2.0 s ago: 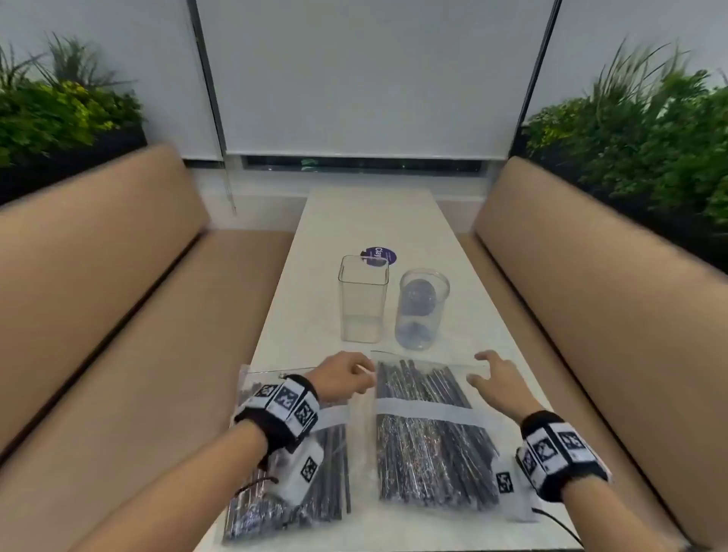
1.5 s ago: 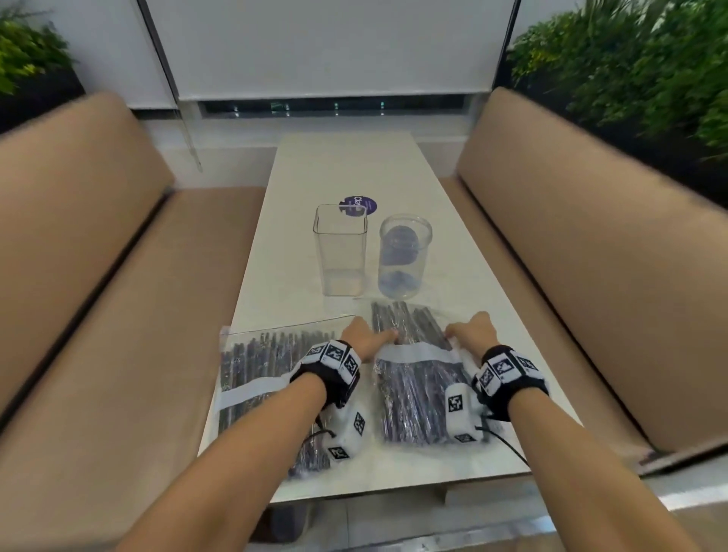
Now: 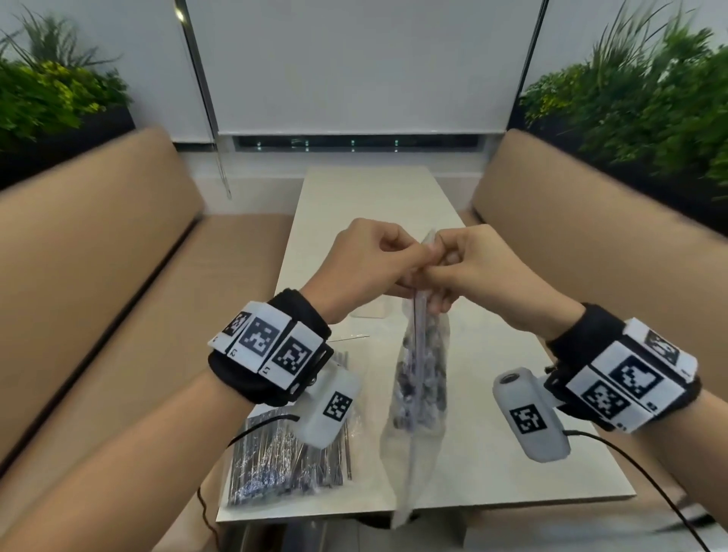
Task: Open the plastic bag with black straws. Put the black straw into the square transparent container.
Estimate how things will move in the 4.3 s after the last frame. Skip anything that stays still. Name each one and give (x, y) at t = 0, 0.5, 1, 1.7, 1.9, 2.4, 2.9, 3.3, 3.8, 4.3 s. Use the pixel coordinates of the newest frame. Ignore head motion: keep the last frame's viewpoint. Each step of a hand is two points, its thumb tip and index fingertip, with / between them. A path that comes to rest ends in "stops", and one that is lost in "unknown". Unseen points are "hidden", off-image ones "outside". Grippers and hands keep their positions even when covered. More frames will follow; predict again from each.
clear zip plastic bag: (419, 381) (407, 381) (408, 352) (499, 329) (519, 325) (510, 358) (495, 316) (472, 349) (461, 330) (447, 358)
bunch of wrapped black straws: (419, 376) (409, 381) (408, 358) (502, 334) (518, 330) (510, 359) (511, 332) (473, 349) (449, 309) (433, 332)
left hand: (428, 251)/(422, 267) (419, 264)/(413, 269) (407, 269)/(428, 263) (378, 300)/(463, 260) (431, 330)/(473, 250) (455, 360)/(461, 262) (454, 342)/(446, 245) (457, 385)/(435, 284) (473, 345)/(416, 304) (442, 374)/(409, 317)
right hand: (410, 282)/(423, 278) (411, 263)/(420, 282) (431, 262)/(446, 267) (549, 289)/(542, 281) (557, 291)/(544, 293) (549, 317)/(517, 316) (518, 294)/(506, 302) (476, 334)/(463, 329) (487, 336)/(473, 289) (458, 354)/(446, 319)

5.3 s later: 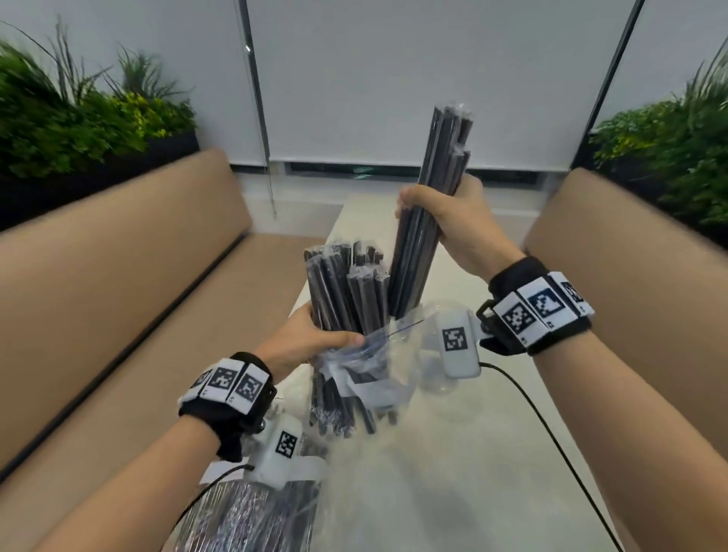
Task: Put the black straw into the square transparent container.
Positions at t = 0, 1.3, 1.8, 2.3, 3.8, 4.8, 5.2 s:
clear zip plastic bag: (366, 370) (308, 392) (338, 389) (360, 406) (343, 402) (386, 409) (363, 393)
bunch of wrapped black straws: (430, 216) (371, 293) (352, 274) (352, 274) (352, 274) hidden hidden
bunch of wrapped black straws: hidden hidden (357, 310) (397, 313) (377, 289) hidden hidden
bunch of wrapped black straws: hidden hidden hidden hidden hidden (411, 319) (422, 200)
bunch of wrapped black straws: (347, 330) (297, 337) (314, 329) (336, 354) (303, 362) (354, 376) (322, 372)
left hand: (364, 346)/(350, 310) (299, 348)/(296, 316) (333, 350)/(325, 315) (359, 368)/(350, 336) (323, 379)/(316, 339) (374, 390)/(364, 344) (345, 384)/(336, 340)
right hand: (402, 198)/(410, 200) (370, 255)/(393, 259) (334, 301)/(362, 275) (384, 284)/(384, 281) (417, 212)/(423, 198) (400, 284)/(397, 290) (432, 143)/(434, 147)

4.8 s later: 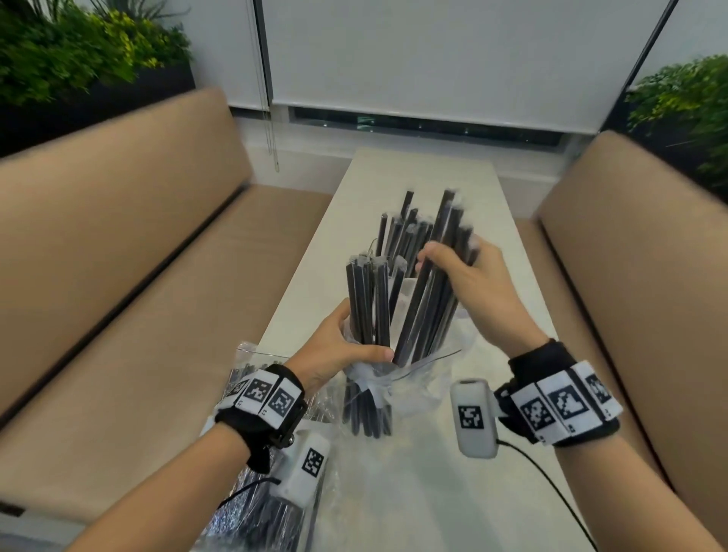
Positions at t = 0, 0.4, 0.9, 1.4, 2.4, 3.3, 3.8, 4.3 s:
clear zip plastic bag: (398, 376) (377, 359) (347, 375) (359, 369) (360, 364) (434, 385) (450, 471) (450, 471)
bunch of wrapped black straws: (438, 285) (468, 146) (398, 224) (392, 261) (389, 257) hidden hidden hidden
bunch of wrapped black straws: (370, 341) (336, 336) (299, 344) (309, 336) (311, 332) (486, 328) (523, 166) hidden
left hand: (391, 357)/(381, 309) (361, 350)/(352, 303) (324, 360)/(316, 313) (336, 347)/(330, 301) (334, 348)/(330, 304) (456, 394)/(441, 323) (430, 395)/(395, 354) unknown
right hand: (429, 245)/(423, 252) (487, 73)/(490, 79) (395, 195)/(406, 191) (373, 215)/(380, 223) (370, 221)/(380, 199) (474, 302)/(470, 306) (534, 123)/(534, 125) unknown

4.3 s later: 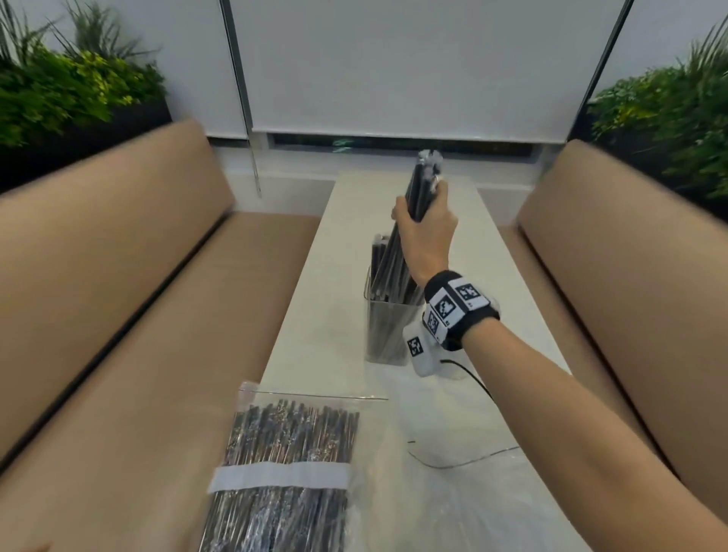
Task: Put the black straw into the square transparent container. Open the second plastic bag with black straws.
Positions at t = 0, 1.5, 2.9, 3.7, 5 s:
clear zip plastic bag: (290, 472) (290, 472) (290, 472) (281, 497) (352, 476)
bundle of thin black straws: (287, 478) (287, 478) (287, 478) (284, 504) (354, 501)

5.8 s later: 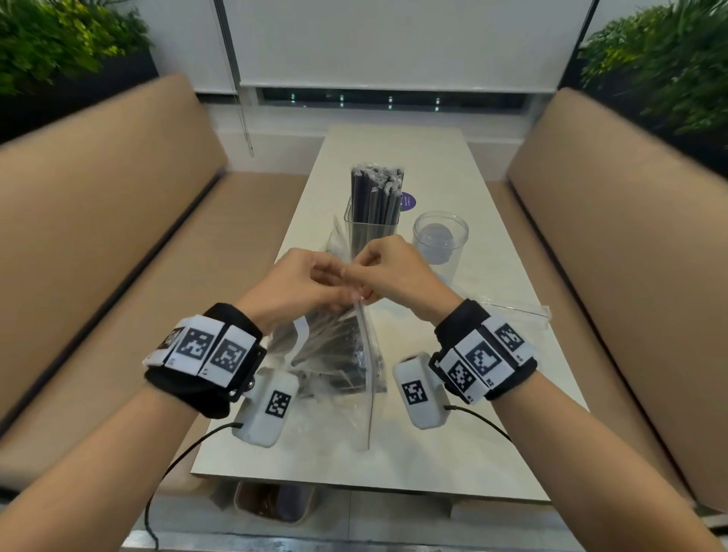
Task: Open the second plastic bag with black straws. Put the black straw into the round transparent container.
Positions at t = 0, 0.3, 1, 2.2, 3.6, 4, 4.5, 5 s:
clear zip plastic bag: (336, 347) (336, 349) (336, 355) (344, 334) (315, 326) (338, 342) (337, 337) (333, 318)
bundle of thin black straws: (332, 353) (336, 354) (330, 360) (344, 334) (315, 306) (358, 321) (348, 311) (336, 291)
left hand: (358, 300)/(356, 283) (355, 266)/(349, 278) (333, 286)/(338, 278) (287, 359)/(309, 248) (316, 331)/(287, 305) (316, 367)/(312, 320) (356, 337)/(342, 271) (370, 313)/(309, 270)
right hand: (345, 271)/(352, 279) (354, 284)/(354, 288) (361, 286)/(371, 295) (398, 279)/(396, 300) (343, 329)/(328, 283) (342, 331)/(351, 310) (369, 315)/(357, 289) (346, 275)/(352, 270)

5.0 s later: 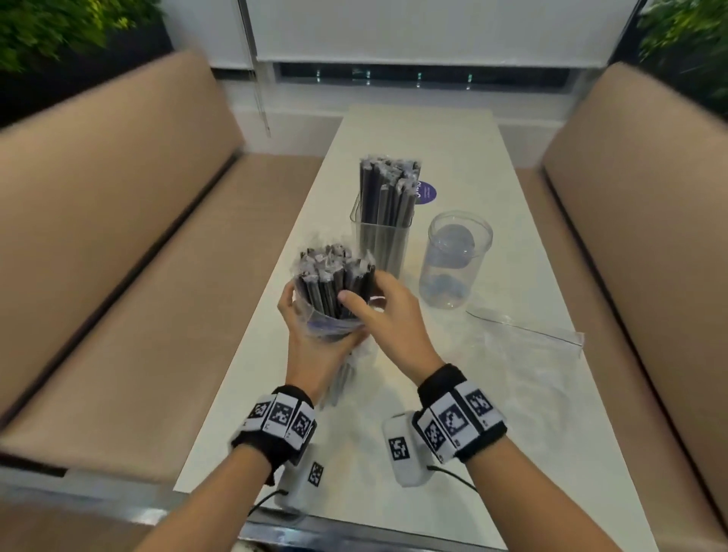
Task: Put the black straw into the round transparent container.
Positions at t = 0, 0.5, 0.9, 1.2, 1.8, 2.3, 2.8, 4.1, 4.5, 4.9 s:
clear zip plastic bag: (332, 330) (347, 331) (367, 320) (378, 323) (375, 318) (371, 313) (360, 315) (345, 325) (342, 325) (347, 329)
bundle of thin black straws: (336, 302) (344, 296) (361, 298) (375, 299) (365, 296) (362, 293) (360, 292) (340, 310) (336, 312) (341, 319)
handful of thin black straws: hidden (396, 242) (430, 216) (478, 181) (444, 220) (422, 258) (461, 207) (462, 130) (484, 111) (513, 130)
left hand: (370, 332)/(304, 280) (368, 323)/(327, 256) (382, 308)/(357, 273) (393, 316)/(356, 254) (381, 301)/(348, 246) (380, 288)/(344, 243) (367, 301)/(331, 241) (345, 316)/(305, 253) (345, 314)/(297, 251) (343, 319)/(312, 261)
right hand: (344, 290)/(352, 283) (398, 190)/(402, 183) (429, 147)/(442, 160) (486, 84)/(499, 100) (400, 175)/(412, 197) (382, 223)/(390, 205) (443, 155)/(447, 148) (446, 96)/(456, 84) (473, 58)/(489, 58) (519, 82)/(535, 73)

